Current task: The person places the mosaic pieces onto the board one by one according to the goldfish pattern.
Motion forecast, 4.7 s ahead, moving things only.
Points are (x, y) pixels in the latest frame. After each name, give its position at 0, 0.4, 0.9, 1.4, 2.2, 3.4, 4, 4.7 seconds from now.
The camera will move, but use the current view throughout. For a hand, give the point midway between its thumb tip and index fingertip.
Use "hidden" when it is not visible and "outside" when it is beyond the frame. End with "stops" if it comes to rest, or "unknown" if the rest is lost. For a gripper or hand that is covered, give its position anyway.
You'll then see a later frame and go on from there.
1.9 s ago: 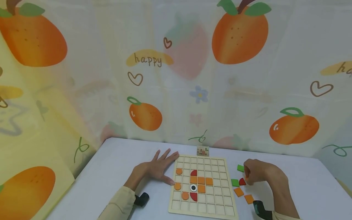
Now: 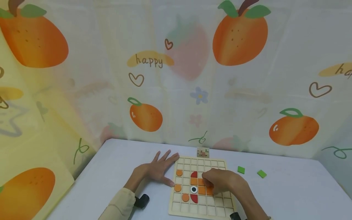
orange square tile: (239, 193) (239, 193) (242, 193) (246, 191) (224, 188) (202, 197) stops
right hand: (208, 190) (220, 183) (234, 188) (237, 185) (222, 188) (200, 198) (207, 193) (241, 190)

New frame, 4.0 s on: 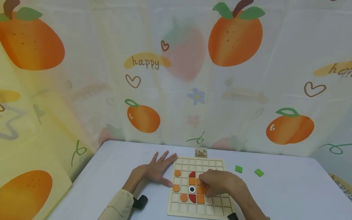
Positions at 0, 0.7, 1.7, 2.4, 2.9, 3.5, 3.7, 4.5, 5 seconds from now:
orange square tile: (248, 200) (248, 200) (257, 193) (243, 181) (220, 189) (208, 198) stops
right hand: (204, 193) (239, 189) (248, 188) (240, 180) (217, 189) (207, 198) (206, 198) (206, 198) (208, 193)

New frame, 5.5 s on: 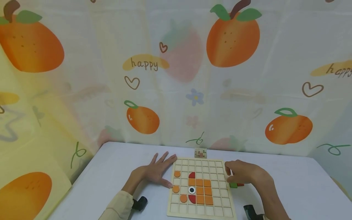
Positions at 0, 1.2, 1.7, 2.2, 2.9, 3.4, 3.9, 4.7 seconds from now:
red quarter-circle tile: (240, 185) hidden hidden hidden hidden (215, 200) stops
right hand: (224, 178) (240, 182) (240, 180) (241, 180) (221, 193) (214, 197) (214, 198) (214, 183)

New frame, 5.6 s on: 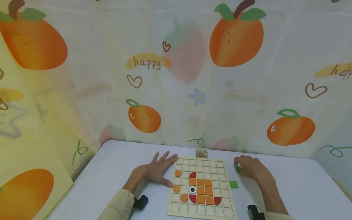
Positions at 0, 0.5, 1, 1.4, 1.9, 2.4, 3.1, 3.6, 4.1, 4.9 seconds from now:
green square tile: (238, 169) (239, 170) (233, 166) (222, 164) (214, 169) stops
right hand: (234, 167) (236, 170) (227, 167) (216, 165) (208, 172) (213, 174) (217, 174) (218, 174) (228, 181) (233, 178)

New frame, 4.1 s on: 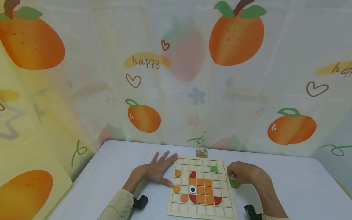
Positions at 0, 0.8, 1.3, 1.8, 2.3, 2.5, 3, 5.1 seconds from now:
green square tile: (234, 184) (235, 179) (234, 175) (222, 171) (217, 174) stops
right hand: (229, 180) (234, 178) (232, 176) (218, 174) (214, 176) (214, 177) (215, 178) (251, 175)

